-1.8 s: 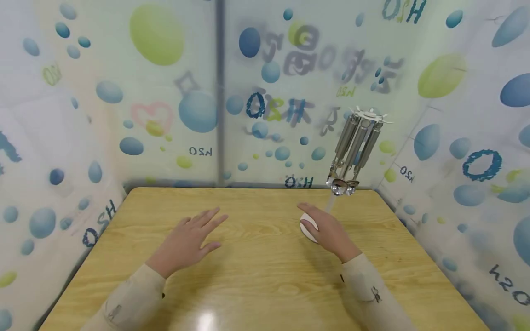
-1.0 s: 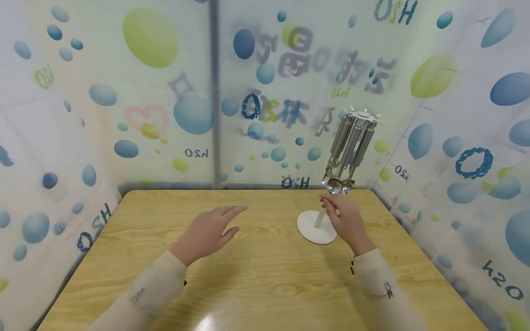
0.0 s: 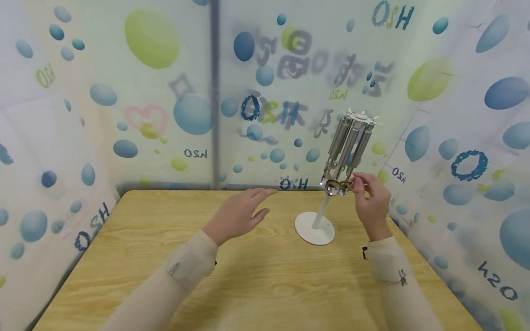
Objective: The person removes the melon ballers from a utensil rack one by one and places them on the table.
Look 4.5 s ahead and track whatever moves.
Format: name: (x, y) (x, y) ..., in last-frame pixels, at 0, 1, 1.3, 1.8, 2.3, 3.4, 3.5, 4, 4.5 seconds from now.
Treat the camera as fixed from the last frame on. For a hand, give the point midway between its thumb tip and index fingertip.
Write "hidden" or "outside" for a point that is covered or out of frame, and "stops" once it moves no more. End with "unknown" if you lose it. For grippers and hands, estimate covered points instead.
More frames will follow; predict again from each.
left hand: (268, 202) (292, 188) (298, 184) (312, 183) (322, 177) (333, 165) (333, 165) (336, 161) (341, 160)
right hand: (351, 176) (371, 154) (373, 150) (379, 133) (379, 123) (366, 120) stops

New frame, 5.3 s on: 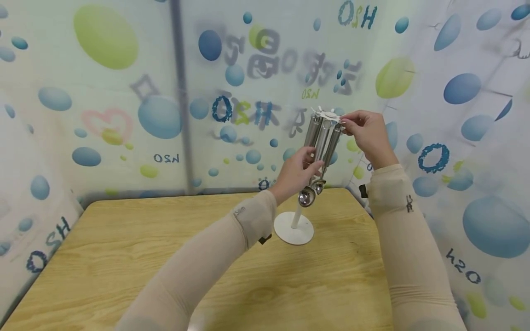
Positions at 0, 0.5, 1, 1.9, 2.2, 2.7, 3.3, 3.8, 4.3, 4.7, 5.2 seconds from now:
steel melon baller scoop: (316, 162) (313, 162) (313, 162) (300, 168) (294, 171) (288, 175) (278, 184) (272, 192) (268, 204) (267, 211) (266, 217)
left hand: (316, 154) (315, 155) (316, 155) (302, 164) (295, 166) (288, 171) (279, 179) (271, 187) (267, 195) (264, 197) (264, 203)

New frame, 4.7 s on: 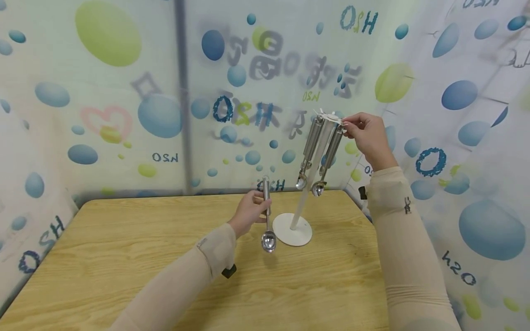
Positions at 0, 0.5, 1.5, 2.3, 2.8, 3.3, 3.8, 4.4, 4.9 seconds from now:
steel melon baller scoop: (267, 212) (266, 218) (266, 225) (267, 234) (267, 235) (269, 237) stops
left hand: (264, 198) (264, 204) (263, 210) (262, 220) (262, 223) (264, 226) (265, 229) (262, 226) (267, 214)

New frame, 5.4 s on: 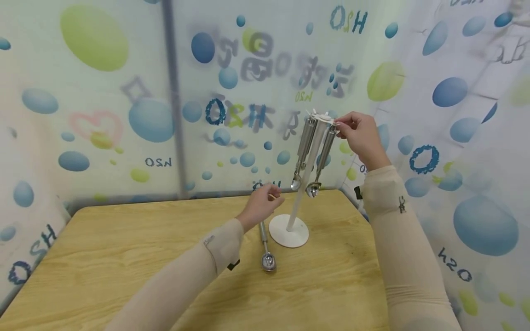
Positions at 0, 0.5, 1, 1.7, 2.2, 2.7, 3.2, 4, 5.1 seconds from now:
steel melon baller scoop: (304, 154) (304, 154) (304, 154) (304, 154) (305, 154) (307, 156) (302, 156) (297, 155) (283, 165)
left hand: (279, 196) (294, 177) (295, 162) (299, 149) (302, 147) (305, 147) (302, 146) (299, 143) (284, 153)

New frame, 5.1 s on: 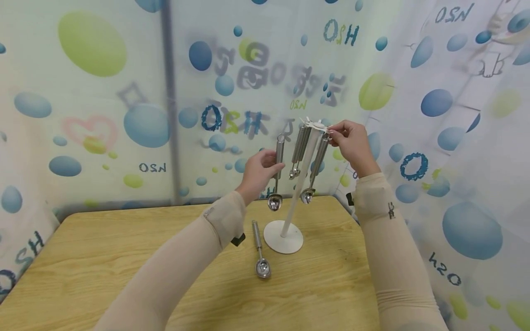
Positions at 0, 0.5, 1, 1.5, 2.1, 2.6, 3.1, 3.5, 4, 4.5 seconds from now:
steel melon baller scoop: (278, 171) (271, 180) (265, 191) (259, 195) (256, 203) (250, 209) (247, 221) (245, 229) (244, 240) (242, 244)
left hand: (279, 159) (271, 168) (265, 177) (260, 182) (256, 188) (251, 194) (247, 204) (245, 212) (242, 222) (240, 228)

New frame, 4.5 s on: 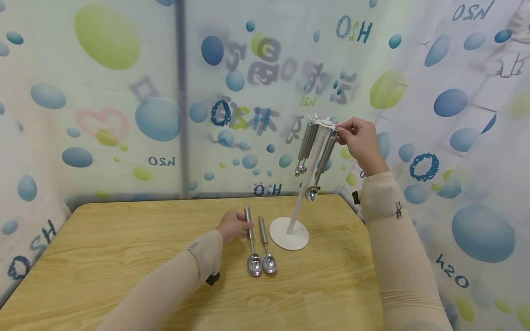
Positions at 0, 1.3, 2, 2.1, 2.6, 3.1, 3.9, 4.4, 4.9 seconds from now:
steel melon baller scoop: (251, 239) (250, 245) (252, 245) (252, 245) (260, 251) stops
left hand: (246, 224) (243, 234) (243, 233) (241, 231) (249, 211) (289, 183) (315, 157) (322, 155) (324, 154)

